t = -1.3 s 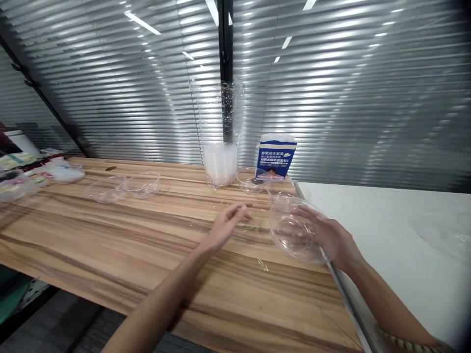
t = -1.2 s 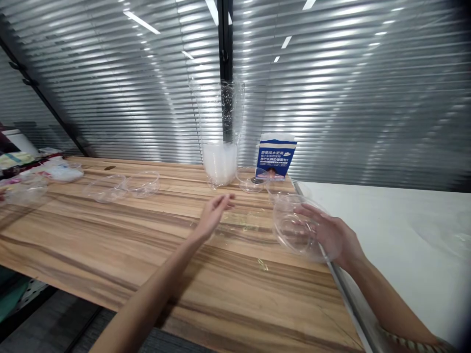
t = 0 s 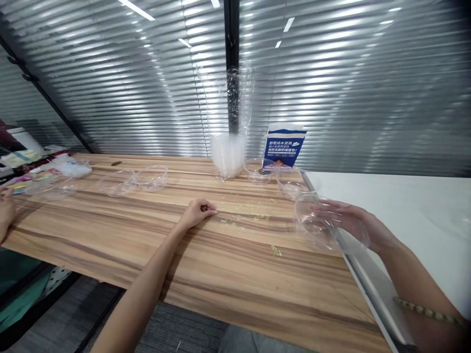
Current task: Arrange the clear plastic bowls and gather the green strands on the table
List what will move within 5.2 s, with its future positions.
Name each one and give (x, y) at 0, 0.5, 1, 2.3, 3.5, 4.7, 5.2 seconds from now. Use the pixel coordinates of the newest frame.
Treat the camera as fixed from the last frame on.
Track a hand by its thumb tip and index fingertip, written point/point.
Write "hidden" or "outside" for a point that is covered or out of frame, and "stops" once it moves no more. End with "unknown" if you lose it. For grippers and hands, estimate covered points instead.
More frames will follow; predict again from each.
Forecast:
bunch of green strands: (244, 218) (244, 218) (244, 218) (251, 218) stops
left hand: (217, 210)/(214, 211) (221, 225)/(219, 222) (222, 221)/(219, 219) (231, 210)/(231, 209) (246, 266)/(248, 233) (234, 243)/(246, 235) (254, 247)/(264, 237)
right hand: (337, 204)/(318, 201) (372, 195)/(367, 189) (298, 276)/(283, 243) (276, 270)/(270, 238) (278, 260)/(271, 233) (278, 260)/(270, 235) (281, 257)/(275, 233)

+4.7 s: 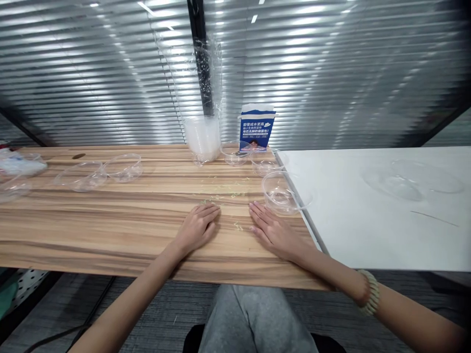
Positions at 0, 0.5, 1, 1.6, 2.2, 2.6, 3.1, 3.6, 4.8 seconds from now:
left hand: (213, 221)/(224, 212) (230, 221)/(240, 212) (207, 210)/(217, 192) (206, 209)/(217, 192) (222, 238)/(231, 214) (204, 213)/(205, 193) (210, 221)/(217, 201) (219, 225)/(229, 206) (207, 220)/(212, 199)
right hand: (250, 229)/(244, 210) (253, 225)/(248, 207) (250, 225)/(243, 207) (226, 220)/(220, 202) (251, 225)/(242, 214) (249, 226)/(240, 213) (243, 225)/(234, 212) (250, 216)/(240, 207) (252, 217)/(241, 205)

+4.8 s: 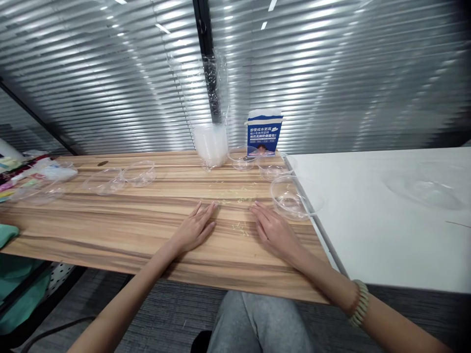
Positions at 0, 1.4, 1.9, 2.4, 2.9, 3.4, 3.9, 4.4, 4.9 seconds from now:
bunch of green strands: (235, 203) (234, 204) (237, 205) (239, 206) (236, 207) (234, 203) (230, 202) (228, 209) (230, 211)
left hand: (214, 225)/(219, 204) (213, 222)/(214, 205) (224, 219)/(226, 203) (221, 221)/(225, 205) (204, 230)/(208, 212) (206, 231)/(209, 211) (196, 224)/(198, 202) (180, 208)/(182, 194) (200, 224)/(204, 219)
right hand: (259, 223)/(248, 211) (258, 223)/(247, 212) (261, 219)/(252, 206) (263, 223)/(255, 205) (248, 231)/(240, 214) (226, 226)/(216, 212) (207, 220)/(198, 205) (244, 212)/(234, 199) (247, 225)/(234, 216)

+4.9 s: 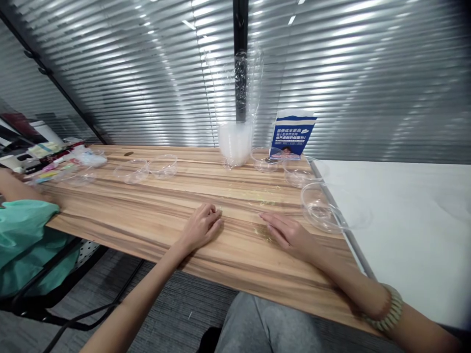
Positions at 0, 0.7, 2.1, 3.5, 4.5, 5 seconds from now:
bunch of green strands: (252, 212) (256, 215) (259, 212) stops
left hand: (221, 221)/(224, 216) (251, 220)/(257, 214) (246, 208)/(259, 200) (246, 210)/(252, 182) (234, 202)/(243, 186) (242, 205)/(250, 195)
right hand: (270, 228)/(257, 217) (280, 215)/(270, 202) (276, 223)/(264, 220) (288, 220)/(277, 201) (276, 231)/(260, 223) (278, 228)/(262, 220)

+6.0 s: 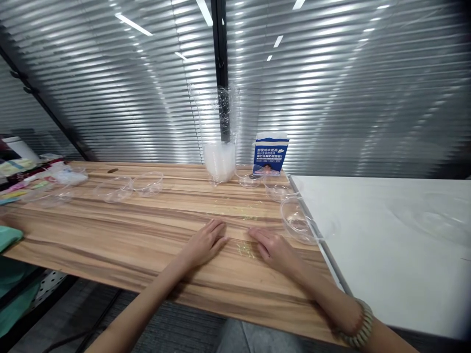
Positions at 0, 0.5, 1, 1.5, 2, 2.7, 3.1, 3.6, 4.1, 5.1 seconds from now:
bunch of green strands: (241, 227) (240, 225) (237, 227) (233, 221) (234, 224) (240, 226) stops
left hand: (227, 239)/(228, 228) (200, 209)/(207, 202) (200, 215)/(208, 202) (189, 210)/(195, 198) (189, 209)/(195, 198) (206, 222)/(217, 216) (202, 210)/(209, 206) (205, 228)/(204, 229) (208, 228)/(204, 230) (220, 212)/(225, 210)
right hand: (261, 243)/(245, 235) (262, 243)/(246, 235) (263, 244)/(246, 236) (215, 232)/(208, 220) (208, 227)/(206, 219) (235, 229)/(229, 235) (242, 226)/(234, 230) (248, 218)/(241, 224) (248, 215)/(242, 223) (242, 223)/(235, 222)

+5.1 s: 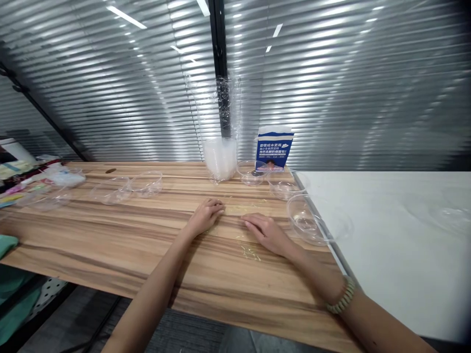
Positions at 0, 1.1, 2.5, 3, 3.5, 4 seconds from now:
bunch of green strands: (243, 224) (245, 227) (245, 232) (246, 229) (247, 231) (248, 233)
left hand: (222, 212)/(227, 209) (218, 209)/(220, 208) (228, 224)/(233, 212) (224, 213)/(225, 202) (227, 215)/(232, 208) (234, 222)/(237, 212)
right hand: (246, 224)/(238, 223) (243, 237)/(232, 228) (240, 238)/(238, 244) (250, 217)/(243, 217) (248, 232)/(238, 233) (246, 234)/(235, 231)

